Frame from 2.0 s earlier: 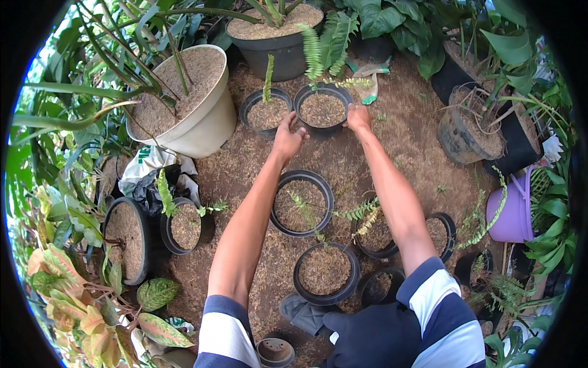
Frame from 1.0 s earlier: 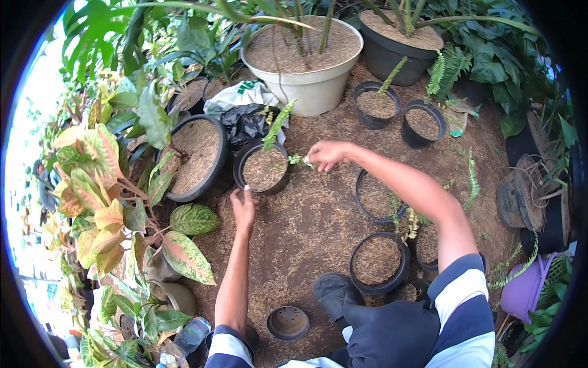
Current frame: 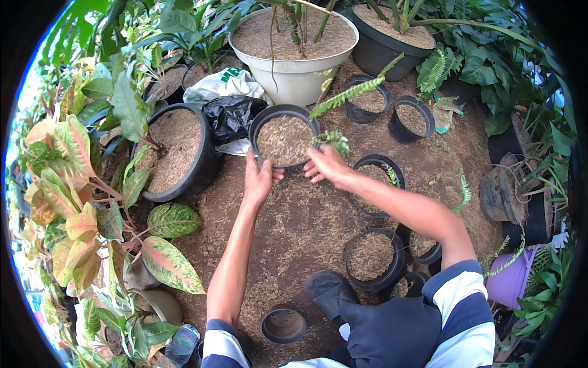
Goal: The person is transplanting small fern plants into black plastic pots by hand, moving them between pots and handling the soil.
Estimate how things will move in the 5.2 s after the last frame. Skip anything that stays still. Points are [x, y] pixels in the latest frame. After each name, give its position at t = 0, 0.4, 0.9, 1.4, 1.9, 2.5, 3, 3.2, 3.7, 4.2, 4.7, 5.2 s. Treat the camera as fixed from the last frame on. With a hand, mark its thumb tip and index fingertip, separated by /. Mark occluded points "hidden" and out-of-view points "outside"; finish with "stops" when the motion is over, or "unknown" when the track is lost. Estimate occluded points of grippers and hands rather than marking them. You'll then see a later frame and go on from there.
black pot with fern frond and leafy sprig: [284, 137] [322, 119] stops
black pot with curved fern frond: [375, 186] [375, 186] [374, 186] [368, 150] [442, 130] [441, 160] stops
black pot with green and yellow fronds: [374, 259] [374, 259] [374, 259] [374, 259] [374, 259] [374, 259] [374, 259] [374, 259] [365, 257] [394, 210] [381, 154] [384, 154]
left hand: [267, 159]/[255, 144] [310, 134]/[300, 124] [351, 190]/[337, 175] [338, 168]/[339, 159] [416, 132]/[414, 122] [426, 166]/[420, 145] [435, 153]/[432, 133] [370, 171]/[361, 156] [340, 255]/[336, 242] [365, 196]/[360, 183] [359, 151]/[355, 138] [360, 154]/[352, 145]
right hand: [310, 150]/[310, 156] [343, 123]/[347, 124] [375, 157]/[382, 158] [446, 171]/[435, 180] [452, 158]/[447, 153] [450, 178]/[450, 175] [451, 180]/[451, 178] [440, 216]/[435, 216] [391, 262]/[397, 263] [420, 210]/[415, 217] [405, 157]/[401, 164] [410, 161]/[410, 160]

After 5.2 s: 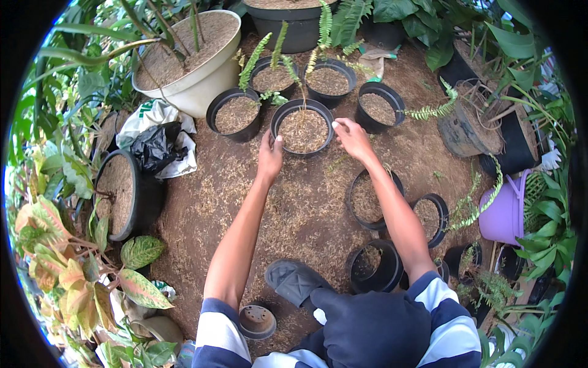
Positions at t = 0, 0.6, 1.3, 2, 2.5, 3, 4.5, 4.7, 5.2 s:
black pot with dry curled stems: [372, 198] [373, 199] [410, 168] [415, 142] stops
empty black plastic pot: [374, 266] [374, 266] [374, 266] [374, 266] [374, 263] [347, 247] [212, 270] stops
left hand: [278, 138]/[271, 131] [352, 213]/[340, 192] [392, 178]/[385, 154] [381, 209]/[372, 192] [356, 245]/[357, 237] [319, 234]/[321, 223] [192, 274]/[186, 266] [184, 273]/[177, 267] [248, 242]/[247, 234]
right hand: [334, 125]/[336, 124] [397, 206]/[408, 195] [429, 189]/[430, 181] [428, 165]/[436, 162] [397, 209]/[399, 203] [371, 239]/[374, 233] [243, 253]/[246, 250] [256, 243]/[256, 242] [309, 222]/[308, 219]

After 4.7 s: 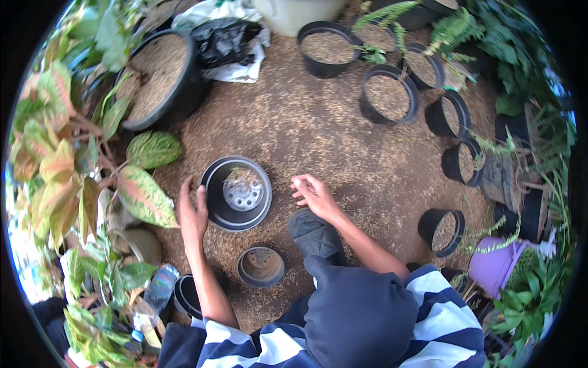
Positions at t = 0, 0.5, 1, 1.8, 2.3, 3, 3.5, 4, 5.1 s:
black pot with long arching fern: [441, 231] [441, 231] [441, 231] [431, 146] [427, 134] stops
black pot with soil and tiny sprout: [376, 291] [376, 291] [376, 291] [376, 291] [376, 291] [384, 289] [407, 235] [439, 186] [443, 198]
left hand: [201, 188]/[192, 178] [297, 178]/[297, 170] [404, 221]/[403, 210] [412, 153]/[401, 137] [407, 145]/[398, 135] [377, 286]/[383, 270] [389, 233]/[392, 214] [415, 208]/[424, 177] [411, 219]/[426, 201]
right hand: [295, 182]/[292, 181] [357, 183]/[353, 180] [430, 251]/[426, 251] [425, 171]/[431, 165] [425, 160]/[425, 155] [394, 270]/[395, 270] [430, 241]/[433, 236] [447, 206]/[457, 204] [459, 210]/[463, 209]

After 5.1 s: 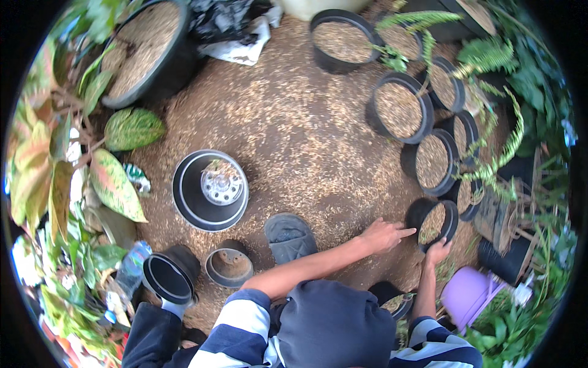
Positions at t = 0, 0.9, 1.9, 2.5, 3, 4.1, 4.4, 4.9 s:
black pot with small green seedling: [390, 301] [390, 301] [390, 301] [390, 301] [390, 301] [393, 301] [437, 282] [465, 232]
left hand: [396, 242]/[416, 227] [402, 221]/[404, 203] [416, 221]/[421, 204] [413, 217]/[418, 201] [412, 207]/[421, 195] [389, 289]/[392, 278] [434, 269]/[442, 255] [448, 248]/[461, 235]
right hand: [446, 238]/[450, 238] [447, 233]/[451, 234] [437, 243]/[439, 240] [436, 239]/[438, 235] [439, 240]/[438, 233] [392, 310]/[387, 310] [427, 296]/[422, 292] [452, 246]/[448, 241]

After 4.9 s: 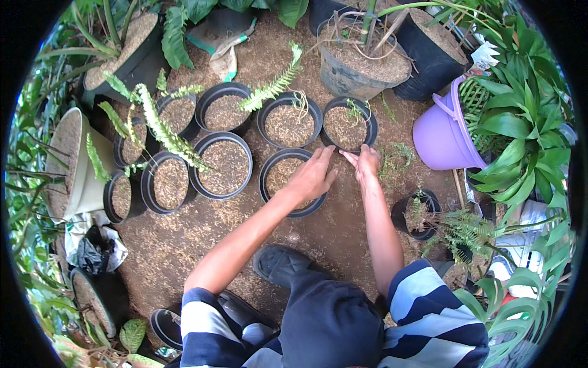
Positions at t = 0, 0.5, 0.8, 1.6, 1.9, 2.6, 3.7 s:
small black pot with thin stems: hidden [404, 313] [404, 313] [404, 313] [404, 313] [396, 289] [367, 181]
left hand: [335, 171]/[331, 145] [312, 195]/[323, 180] [323, 202]/[330, 193] [328, 223]/[331, 218] [348, 260]/[349, 256] [379, 275]/[372, 263] [357, 192]/[339, 176]
right hand: [363, 144]/[359, 143] [364, 141]/[359, 143] [352, 195]/[356, 189] [387, 288]/[392, 282] [402, 331]/[403, 334] [395, 300]/[392, 296] [388, 188]/[390, 186]

